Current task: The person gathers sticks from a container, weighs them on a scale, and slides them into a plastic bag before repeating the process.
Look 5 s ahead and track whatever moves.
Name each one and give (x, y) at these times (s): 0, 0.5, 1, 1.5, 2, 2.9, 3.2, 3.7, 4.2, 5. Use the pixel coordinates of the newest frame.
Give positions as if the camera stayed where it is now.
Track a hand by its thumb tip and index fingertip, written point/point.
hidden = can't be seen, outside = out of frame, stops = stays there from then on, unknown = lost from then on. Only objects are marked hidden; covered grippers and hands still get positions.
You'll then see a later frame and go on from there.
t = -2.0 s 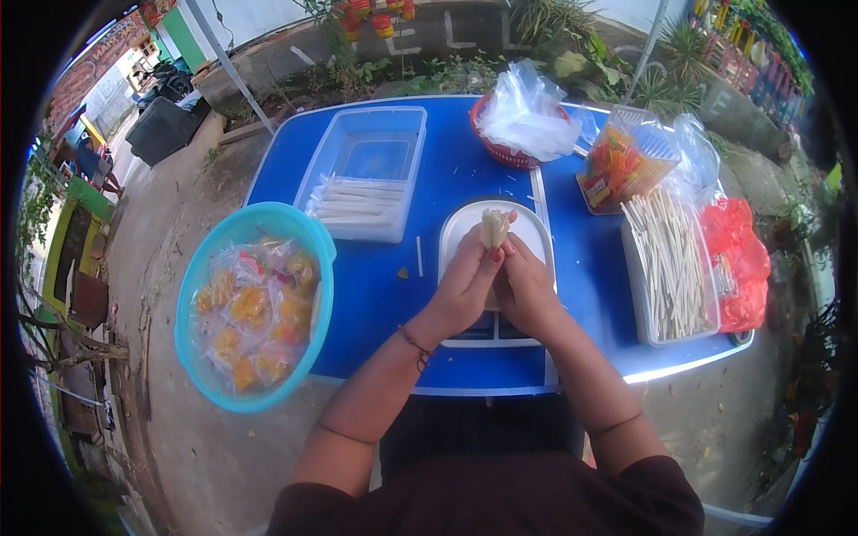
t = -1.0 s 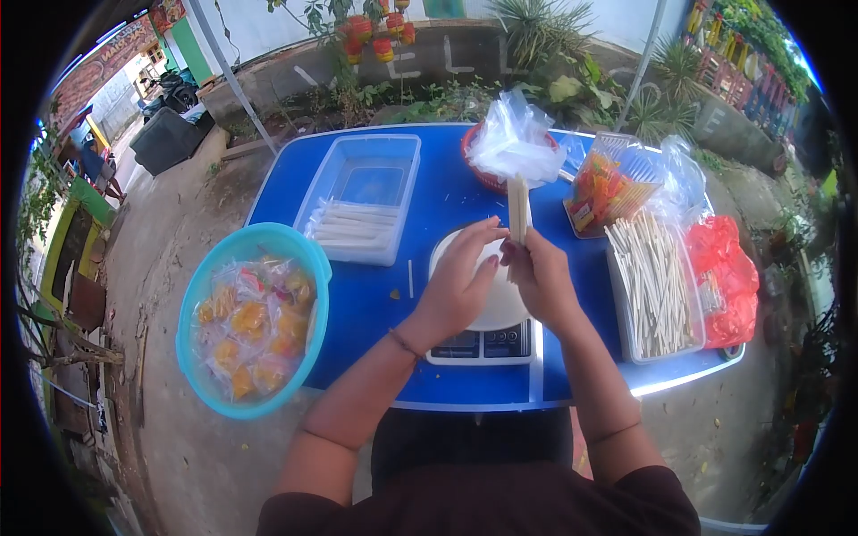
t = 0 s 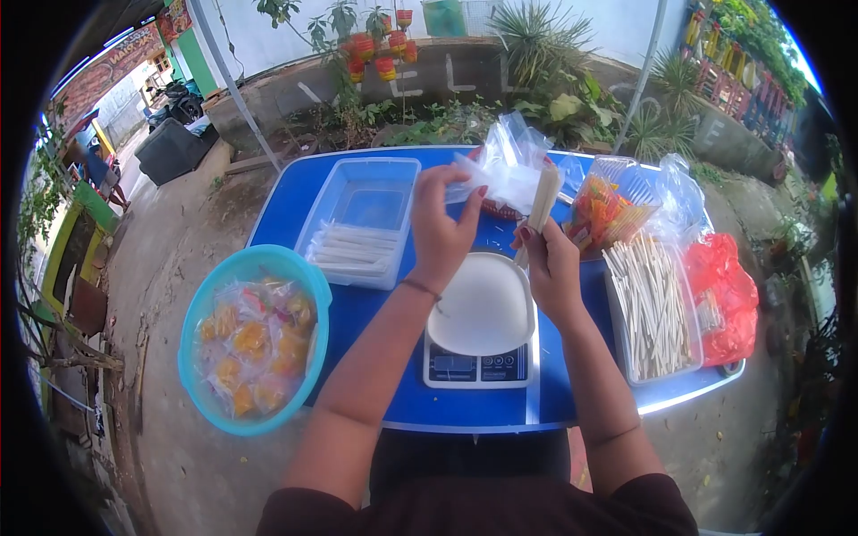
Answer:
bundle of pale sticks: (540, 208) (503, 275) (491, 270) (477, 279) (483, 289) (476, 282) stops
clear plastic bag: (472, 177) (444, 310) (452, 305) (443, 305) (450, 308) (474, 329) stops
left hand: (470, 192)/(460, 174) (440, 262)/(422, 218) (448, 264)/(464, 258) (432, 259)/(444, 258) (457, 275)/(461, 273) (499, 324)/(494, 312) (499, 326)/(495, 313) (493, 314)/(497, 306) (497, 320)/(494, 309) (492, 307)/(498, 307)
right hand: (526, 231)/(522, 230) (492, 291)/(470, 283) (483, 288)/(474, 299) (484, 295)/(497, 293) (496, 288)/(502, 286) (581, 266)/(573, 257) (570, 269)/(562, 262) (539, 262)/(529, 261) (555, 254)/(545, 254) (546, 260)/(538, 259)

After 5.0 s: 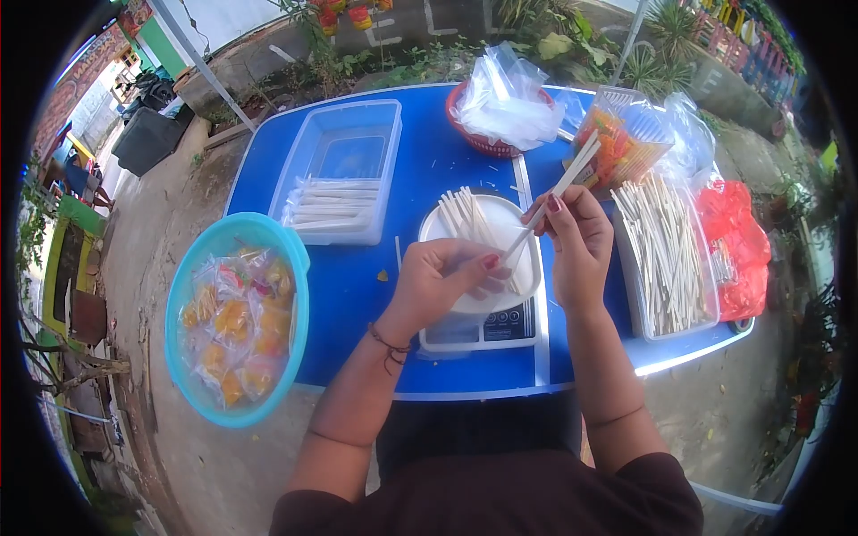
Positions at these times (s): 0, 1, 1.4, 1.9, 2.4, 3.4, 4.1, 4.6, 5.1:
bundle of pale sticks: (472, 229) (472, 229) (472, 229) (473, 230) (471, 229) (473, 217) (467, 220) (518, 190) (570, 112)
clear plastic bag: (472, 284) (464, 285) (454, 236) (434, 229) (440, 240) (452, 248) (448, 247) (458, 249) (473, 258)
left hand: (493, 259)/(498, 257) (469, 240)/(485, 241) (460, 236)/(466, 230) (439, 220)/(445, 216) (462, 232)/(453, 219) (472, 240)/(470, 232) (469, 236)/(469, 228) (479, 245)/(475, 231) (496, 274)/(486, 249)
right hand: (555, 201)/(543, 199) (499, 235)/(493, 216) (511, 224)/(507, 209) (487, 252)/(507, 241) (493, 246)/(508, 249) (489, 240)/(496, 239) (491, 237)/(494, 234) (515, 207)/(519, 207) (573, 112)/(556, 115)

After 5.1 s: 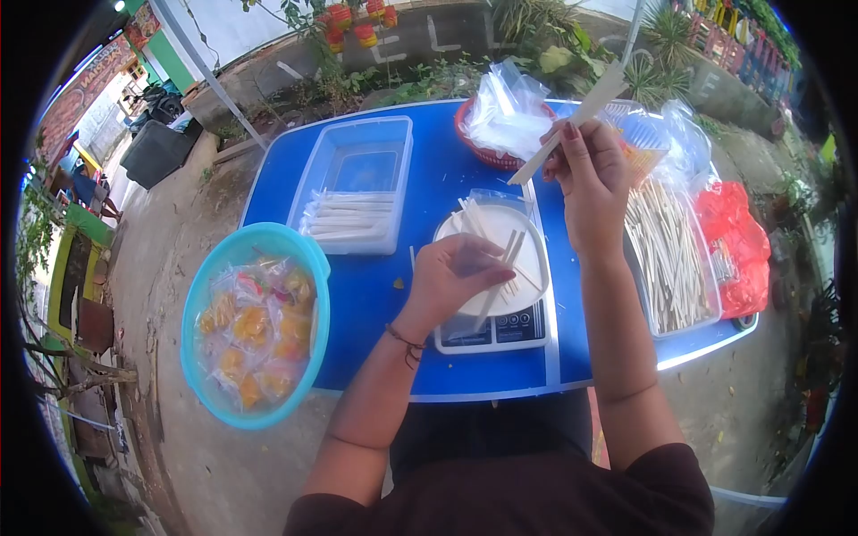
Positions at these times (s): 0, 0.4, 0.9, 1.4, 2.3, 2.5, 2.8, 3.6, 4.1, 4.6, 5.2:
bundle of pale sticks: (568, 126) (534, 140) (518, 199) (511, 245) (472, 246) (467, 244) (468, 246) (484, 253) (494, 248) (499, 253) (503, 246)
clear plastic bag: (485, 263) (481, 257) (479, 269) (482, 271) (451, 229) (447, 226) (449, 235) (466, 237) (477, 238) (482, 242) (486, 245)
left hand: (508, 277)/(497, 254) (503, 270)/(496, 246) (496, 256)/(498, 241) (491, 250)/(496, 241) (448, 229)/(457, 230) (441, 223)/(452, 225) (443, 222)/(456, 218) (464, 231)/(475, 231) (487, 254)/(484, 236) (496, 260)/(492, 241) (496, 264)/(494, 237)
right hand: (573, 125)/(557, 128) (536, 144)/(524, 152) (519, 195)/(510, 190) (525, 197)/(522, 163) (497, 240)/(516, 236) (488, 254)/(509, 247) (496, 245)/(508, 244) (495, 227)/(496, 227) (538, 184)/(536, 188) (595, 129)/(584, 130) (527, 176)/(523, 177)

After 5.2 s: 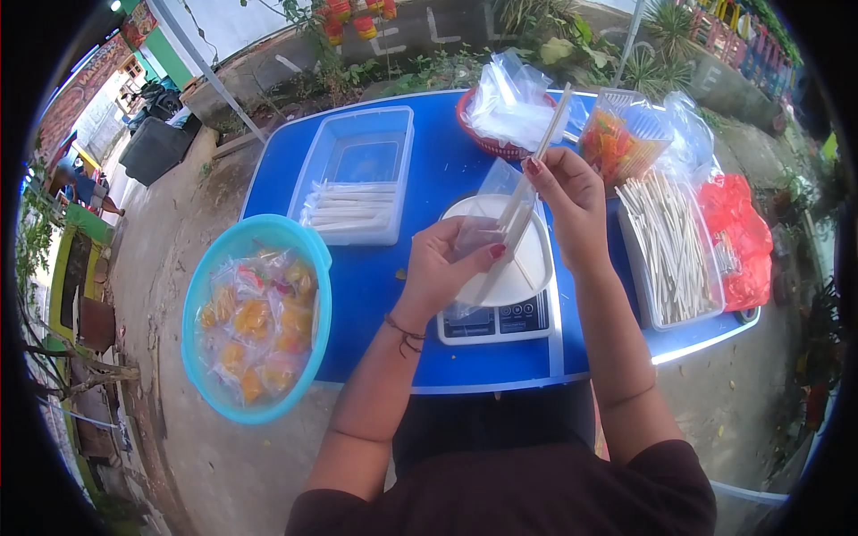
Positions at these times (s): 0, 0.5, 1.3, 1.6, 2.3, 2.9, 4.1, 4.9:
bundle of pale sticks: (507, 234) (505, 279) (507, 273) (500, 272) (472, 225) (475, 227) (504, 241) (502, 245)
clear plastic bag: (489, 234) (486, 263) (492, 264) (489, 257) (449, 212) (453, 214) (487, 227) (486, 228)
left hand: (500, 253)/(498, 226) (503, 256)/(506, 232) (497, 240)/(507, 233) (486, 228)/(499, 222) (452, 212)/(461, 207) (456, 215)/(465, 208) (501, 247)/(497, 228) (493, 239)/(497, 229)
right hand: (531, 164)/(527, 166) (514, 186)/(515, 183) (534, 189)/(549, 146) (527, 194)/(518, 179) (507, 238)/(514, 236) (515, 239)/(517, 235) (615, 130)/(614, 114) (531, 169)/(528, 110)

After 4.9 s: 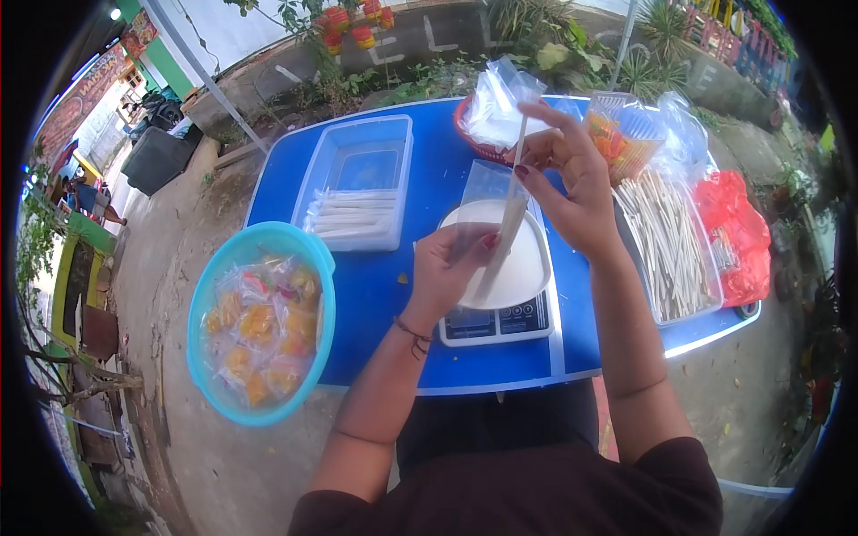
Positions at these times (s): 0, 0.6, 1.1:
bundle of pale sticks: (500, 247) (499, 244) (485, 232)
clear plastic bag: (484, 230) (482, 230) (465, 218)
left hand: (491, 241)/(495, 231) (483, 235)/(491, 225) (468, 228)/(470, 217)
right hand: (524, 172)/(520, 115) (535, 190)/(516, 170) (476, 263)/(484, 249)

